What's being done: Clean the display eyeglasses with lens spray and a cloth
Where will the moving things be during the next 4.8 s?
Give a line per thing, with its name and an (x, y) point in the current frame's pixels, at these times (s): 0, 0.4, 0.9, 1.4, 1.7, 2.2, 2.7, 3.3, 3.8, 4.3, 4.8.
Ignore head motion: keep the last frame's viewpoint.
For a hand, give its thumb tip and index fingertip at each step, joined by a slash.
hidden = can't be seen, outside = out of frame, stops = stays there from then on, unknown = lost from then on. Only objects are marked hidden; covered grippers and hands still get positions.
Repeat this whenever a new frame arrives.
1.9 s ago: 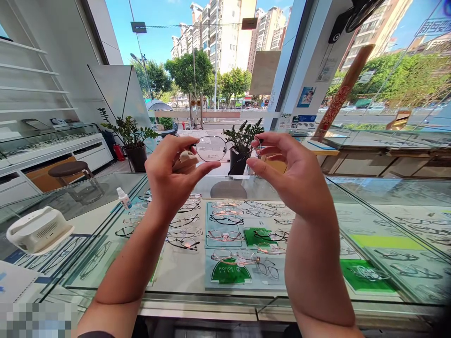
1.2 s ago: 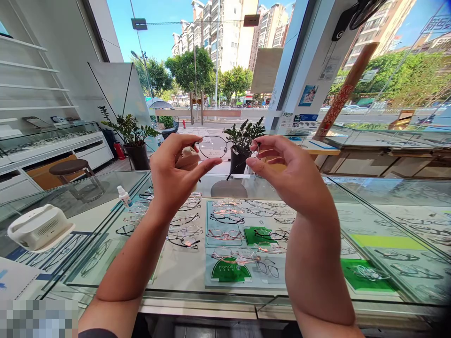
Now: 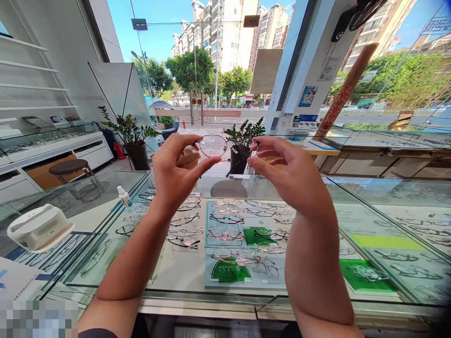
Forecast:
round thin dark-rimmed eyeglasses: (228, 146) (224, 140) (223, 140) (228, 145) (227, 144) (225, 138) (224, 139) (221, 136) (217, 140) (217, 140) (223, 141)
left hand: (222, 160)/(204, 142) (210, 153)/(197, 136) (209, 151)/(197, 137) (222, 160)/(202, 143) (220, 158)/(202, 140) (215, 156)/(198, 134) (214, 154)/(199, 133) (213, 151)/(192, 129) (209, 154)/(183, 128) (211, 154)/(185, 129) (215, 155)/(191, 131)
right hand: (248, 157)/(249, 142) (249, 153)/(251, 135) (249, 153)/(249, 134) (247, 156)/(249, 137) (247, 155)/(250, 137) (248, 154)/(254, 130) (247, 154)/(254, 132) (245, 153)/(247, 131) (259, 143)/(252, 124) (255, 143)/(251, 123) (261, 137)/(251, 128)

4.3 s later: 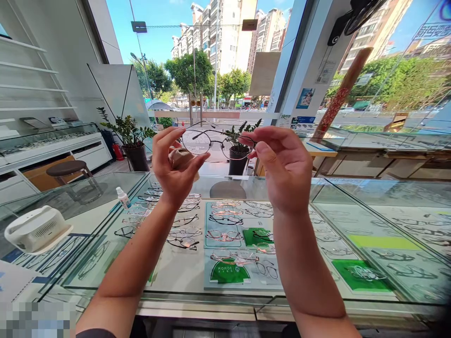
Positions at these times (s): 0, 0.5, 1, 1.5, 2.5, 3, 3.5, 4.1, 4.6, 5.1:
round thin dark-rimmed eyeglasses: (216, 142) (221, 143) (228, 147) (238, 160) (224, 144) (223, 144) (229, 160) (239, 162) (269, 210) (273, 227)
beige cleaning cloth: (180, 160) (184, 162) (187, 164) (196, 168) (184, 164) (184, 161) (197, 169) (191, 170) (167, 220) (166, 220)
left hand: (210, 155)/(185, 131) (214, 156)/(190, 132) (218, 159)/(196, 134) (229, 173)/(215, 140) (216, 157)/(193, 133) (216, 155)/(197, 135) (224, 171)/(216, 147) (217, 173)/(212, 147) (207, 203)/(201, 200) (199, 203)/(201, 201)
right hand: (252, 145)/(249, 125) (258, 138)/(249, 130) (239, 145)/(236, 152) (231, 161)/(234, 163) (263, 135)/(247, 144) (257, 135)/(246, 147) (236, 164)/(234, 166) (241, 159)/(241, 163) (276, 208)/(273, 209) (276, 219)/(275, 220)

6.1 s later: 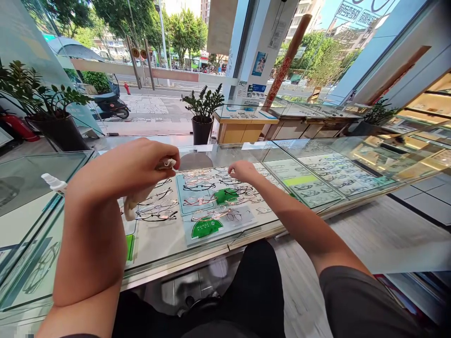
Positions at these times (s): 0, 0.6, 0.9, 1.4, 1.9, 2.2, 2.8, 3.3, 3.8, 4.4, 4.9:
thin metal-framed eyeglasses: (228, 172) (229, 165) (226, 148) (195, 158) (194, 164) (192, 165) (188, 167) (188, 168) (185, 170) (190, 168) (190, 171)
beige cleaning cloth: (137, 197) (158, 194) hidden (160, 200) (168, 198) (169, 201) (171, 203) (171, 199) (170, 205) (167, 204) (156, 211)
left hand: (173, 174)/(171, 174) (183, 171)/(178, 172) (176, 155)/(169, 151) (172, 172)/(166, 167) (174, 183)/(172, 170) (175, 182)/(171, 169) (174, 183)/(170, 168) (177, 164)/(175, 166) (190, 175)/(182, 175) (183, 169)/(178, 171) (167, 161)/(166, 162)
right hand: (232, 174)/(229, 174) (233, 167)/(231, 168) (230, 156)/(230, 154) (200, 157)/(195, 159) (195, 164)/(193, 166) (193, 166)/(191, 169) (192, 170)/(190, 174) (192, 172)/(191, 177) (190, 175)/(188, 178) (194, 170)/(196, 172) (195, 169)/(197, 171)

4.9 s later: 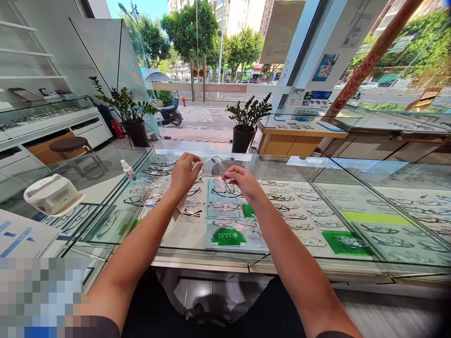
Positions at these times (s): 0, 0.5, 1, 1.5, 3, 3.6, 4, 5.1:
thin metal-framed eyeglasses: (220, 175) (222, 172) (226, 167) (237, 161) (239, 158) (236, 156) (228, 163) (219, 171)
beige cleaning cloth: (183, 201) (184, 202) (183, 190) stops
small lens spray bottle: (128, 170) (128, 170) (128, 170) (128, 170) (124, 168) (166, 149) (191, 166) (203, 171)
left hand: (201, 163)/(200, 163) (207, 166)/(206, 151) (217, 180)/(223, 174) (218, 176)/(218, 175) (132, 169)/(123, 165) (148, 132)/(172, 144) (175, 143)/(193, 167) (210, 165)/(206, 175)
right hand: (224, 174)/(226, 176) (224, 170)/(227, 173) (231, 165)/(233, 168) (244, 159)/(243, 163) (243, 160)/(243, 162) (242, 162)/(241, 164) (231, 168)/(233, 171) (216, 178)/(219, 181)

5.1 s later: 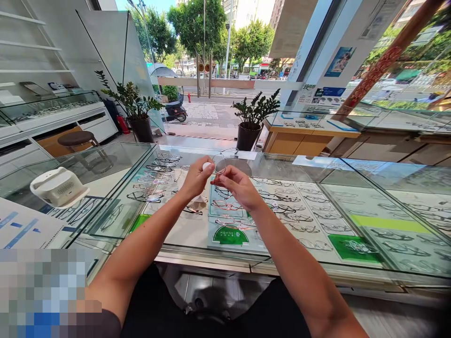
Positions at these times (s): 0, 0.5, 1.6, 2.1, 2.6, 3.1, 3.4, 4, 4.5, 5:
thin metal-framed eyeglasses: (224, 169) (232, 164) (234, 162) (233, 163) (232, 163) (235, 161) (236, 159) (234, 161) (237, 159) (230, 162)
beige cleaning cloth: (198, 202) (198, 202) (198, 202) (198, 202) (198, 202) (198, 202) (184, 187) (177, 173) (215, 187) (220, 194)
small lens spray bottle: (207, 168) (217, 178) (123, 153) (129, 159) (137, 163) stops
left hand: (215, 162)/(211, 172) (229, 177)/(218, 182) (135, 154)/(135, 155) (141, 158)/(140, 161) (145, 167)/(141, 164) (169, 158)/(169, 160) (178, 169)/(179, 168) (182, 160)/(182, 159) (213, 164)/(212, 163) (222, 173)/(219, 172)
right hand: (221, 176)/(223, 179) (232, 167)/(234, 170) (231, 166)/(236, 169) (231, 167)/(237, 168) (232, 167)/(236, 169) (234, 166)/(238, 168) (233, 166)/(238, 168) (233, 166)/(237, 169) (235, 166)/(237, 168) (228, 168)/(230, 170)

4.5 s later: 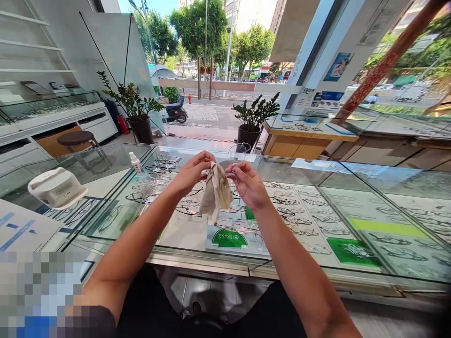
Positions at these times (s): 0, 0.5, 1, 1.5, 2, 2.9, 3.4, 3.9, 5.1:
thin metal-framed eyeglasses: (237, 161) (230, 165) (232, 165) (231, 165) (232, 166) (233, 165) (231, 170) (227, 176) (231, 176)
beige cleaning cloth: (215, 191) (220, 197) (221, 197) (223, 194) (224, 194) (223, 193) (219, 191) (217, 193) (223, 191)
left hand: (213, 167)/(212, 165) (221, 175)/(219, 174) (228, 180)/(226, 181) (227, 189)/(231, 181) (224, 181)/(225, 191) (231, 190)/(230, 187) (231, 188)/(227, 185) (227, 181)/(225, 185) (229, 188)/(230, 187)
right hand: (235, 169)/(237, 170) (227, 171)/(230, 173) (230, 170)/(233, 172) (230, 171)/(231, 172) (231, 171)/(232, 172) (231, 172)/(232, 173) (230, 172)/(232, 174) (226, 175)/(228, 180) (233, 169)/(235, 172)

